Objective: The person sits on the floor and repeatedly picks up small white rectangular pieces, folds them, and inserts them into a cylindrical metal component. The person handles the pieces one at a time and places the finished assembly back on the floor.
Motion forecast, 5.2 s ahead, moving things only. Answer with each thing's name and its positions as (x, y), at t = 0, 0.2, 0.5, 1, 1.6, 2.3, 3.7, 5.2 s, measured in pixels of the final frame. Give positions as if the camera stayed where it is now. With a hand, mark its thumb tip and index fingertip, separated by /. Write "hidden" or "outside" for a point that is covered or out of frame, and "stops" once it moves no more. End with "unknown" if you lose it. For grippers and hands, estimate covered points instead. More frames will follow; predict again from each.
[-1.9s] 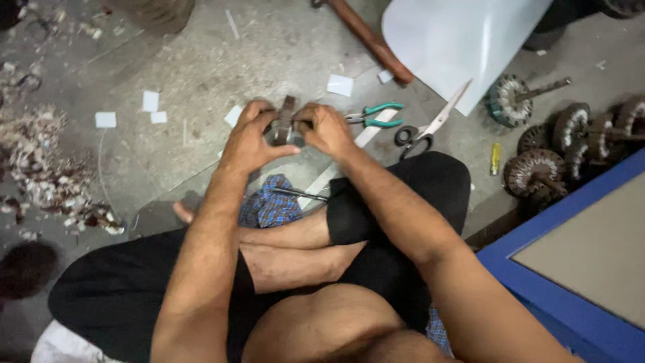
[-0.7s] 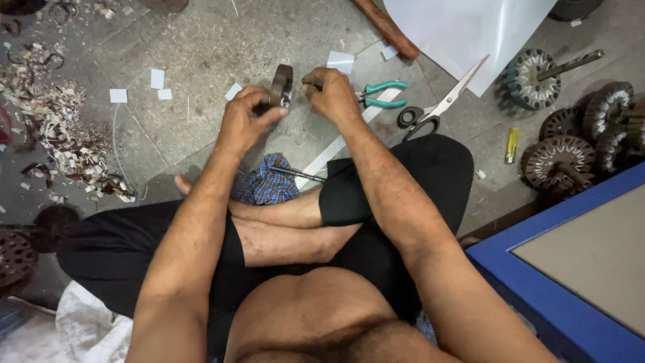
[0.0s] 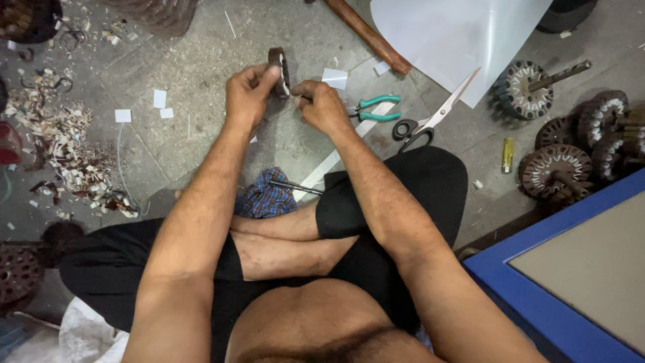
brown cylindrical metal stator: (278, 72) (279, 64) (278, 66) (276, 80) (279, 83) (276, 85) (246, 103) (246, 103)
small white rectangular piece: hidden hidden hidden hidden hidden hidden (273, 264) (272, 303)
left hand: (276, 69)/(278, 69) (274, 58)/(278, 65) (275, 55)/(277, 71) (281, 73)/(275, 79) (284, 81)/(272, 90) (255, 82)/(262, 92) (266, 267)/(271, 253) (258, 306)/(252, 296)
right hand: (297, 102)/(294, 92) (295, 103)/(292, 94) (290, 112)/(290, 106) (252, 149)/(237, 142) (263, 146)/(248, 143) (264, 142)/(255, 137) (284, 270)/(275, 259) (284, 285)/(283, 279)

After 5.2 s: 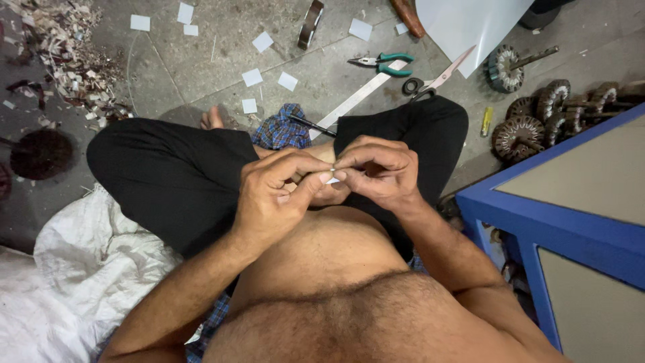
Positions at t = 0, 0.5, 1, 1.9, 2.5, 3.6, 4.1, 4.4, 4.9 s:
small white rectangular piece: (333, 179) (336, 171) (343, 158) (348, 161) (356, 162) (358, 170) (349, 158) (348, 152) (338, 150)
left hand: (327, 174)/(322, 163) (329, 164)/(325, 154) (333, 163)/(335, 148) (337, 164)/(337, 152) (343, 166)/(344, 157) (342, 166)/(350, 165) (332, 152)/(340, 145) (338, 164)/(341, 151) (338, 159)/(336, 143)
right hand: (339, 171)/(340, 163) (341, 163)/(342, 157) (352, 150)/(355, 145) (349, 161)/(354, 153) (359, 166)/(362, 152) (373, 164)/(367, 160) (366, 150)/(359, 145) (359, 148)/(351, 132) (352, 153)/(352, 143)

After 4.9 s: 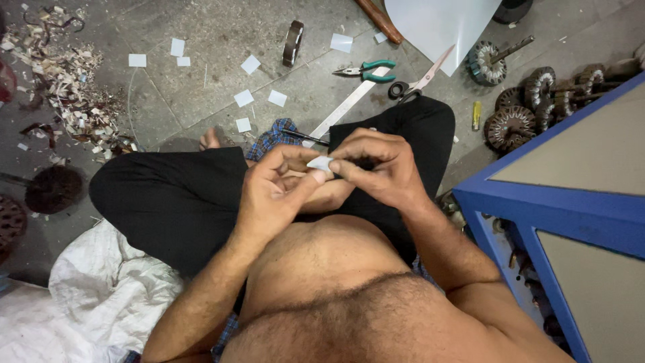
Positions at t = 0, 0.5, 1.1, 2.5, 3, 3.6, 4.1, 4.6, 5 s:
small white rectangular piece: (321, 163) (328, 175) (327, 176) (321, 169) (327, 171) (336, 158) (336, 166) (344, 171) (340, 166)
left hand: (320, 172)/(317, 157) (319, 180)/(320, 169) (318, 181)/(319, 170) (317, 168)/(316, 162) (323, 169)/(320, 161) (319, 165)/(320, 152) (327, 172)/(329, 158) stops
right hand: (334, 165)/(334, 156) (340, 176)/(335, 166) (335, 180)/(332, 166) (332, 166)/(333, 158) (333, 168)/(336, 161) (346, 157)/(348, 146) (343, 169)/(343, 155) (343, 173)/(347, 164) (348, 167)/(348, 158)

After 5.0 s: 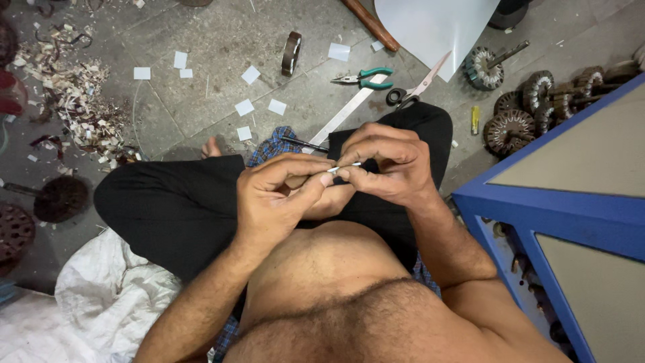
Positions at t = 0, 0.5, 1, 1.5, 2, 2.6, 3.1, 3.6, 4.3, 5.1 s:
small white rectangular piece: (336, 169) (337, 175) (328, 169) (327, 170) (325, 177) (339, 184) (336, 174) (332, 163) (311, 96) (314, 99)
teal-handled pliers: (363, 79) (363, 79) (363, 79) (363, 79) (363, 79) (363, 79) (363, 79) (363, 79) (347, 85) (333, 99)
left hand: (325, 177)/(327, 164) (324, 181)/(322, 172) (324, 178)/(323, 165) (318, 175)/(317, 164) (326, 185)/(325, 170) (325, 184)/(333, 175) (322, 177)/(320, 166) (320, 161)/(318, 152) (310, 113)/(310, 108) (312, 117)/(315, 106)
right hand: (343, 170)/(343, 161) (335, 181)/(341, 170) (341, 169)/(341, 159) (337, 172)/(337, 160) (341, 175)/(343, 163) (345, 177)/(344, 171) (349, 167)/(349, 163) (343, 160)/(343, 153) (354, 84)/(349, 79) (333, 108)/(330, 101)

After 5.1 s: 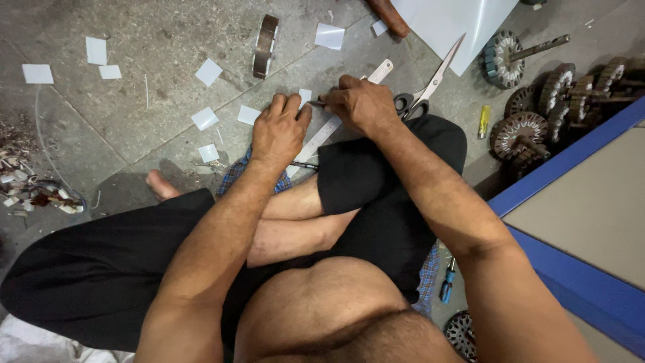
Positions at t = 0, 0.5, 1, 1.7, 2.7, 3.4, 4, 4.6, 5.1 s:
teal-handled pliers: (331, 105) (328, 98) (329, 98) (325, 113) (334, 86) (335, 95) (325, 107) (324, 109) (324, 102)
left hand: (304, 122)/(306, 107) (304, 122)/(306, 109) (305, 111)/(303, 108) (304, 108)/(302, 103) (301, 107)/(298, 89) (298, 125)/(292, 102) (302, 128)/(303, 108) (306, 122)/(303, 114) (303, 120)/(304, 112)
right hand: (329, 108)/(325, 98) (331, 106)/(327, 95) (332, 102)/(328, 90) (329, 117)/(326, 111) (334, 90)/(332, 78) (334, 97)/(331, 86) (326, 107)/(318, 99) (326, 112)/(321, 104) (327, 105)/(322, 96)

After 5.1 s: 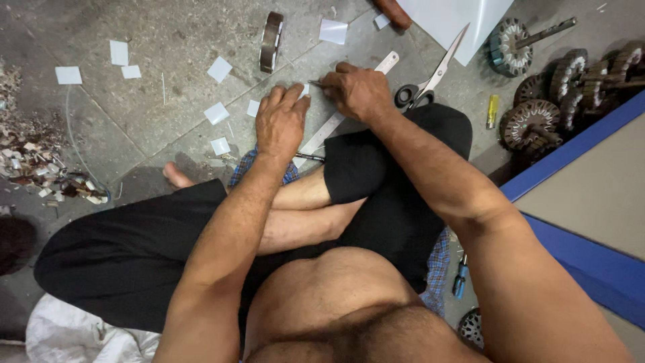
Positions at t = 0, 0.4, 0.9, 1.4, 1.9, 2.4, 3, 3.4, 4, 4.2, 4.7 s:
brown cylindrical metal stator: (271, 41) (271, 41) (271, 41) (271, 41) (271, 41) (271, 41) (271, 41) (271, 41) (271, 41) (271, 41) (259, 67)
small white rectangular piece: (304, 91) (305, 88) (302, 85) (304, 88) (309, 86) (318, 98) (310, 91) (303, 86) (300, 93) (300, 72) (275, 70)
teal-handled pliers: (324, 87) (323, 94) (325, 100) (326, 109) (356, 85) stops
left hand: (305, 107)/(306, 99) (304, 102)/(302, 95) (296, 103)/(302, 91) (303, 105)/(304, 94) (308, 92)/(300, 72) (312, 95)/(309, 91) (279, 55)/(264, 59) (298, 86)/(294, 82) (296, 91)/(290, 89) (272, 39)/(256, 28) (265, 94)/(254, 63)
right hand: (329, 93)/(324, 83) (329, 100)/(324, 93) (327, 104)/(323, 96) (328, 112)/(324, 106) (318, 89)/(318, 83) (321, 94)/(318, 86) (307, 106)/(306, 80) (305, 104)/(304, 69) (306, 103)/(302, 81) (302, 83)/(303, 68) (279, 74)/(283, 63)

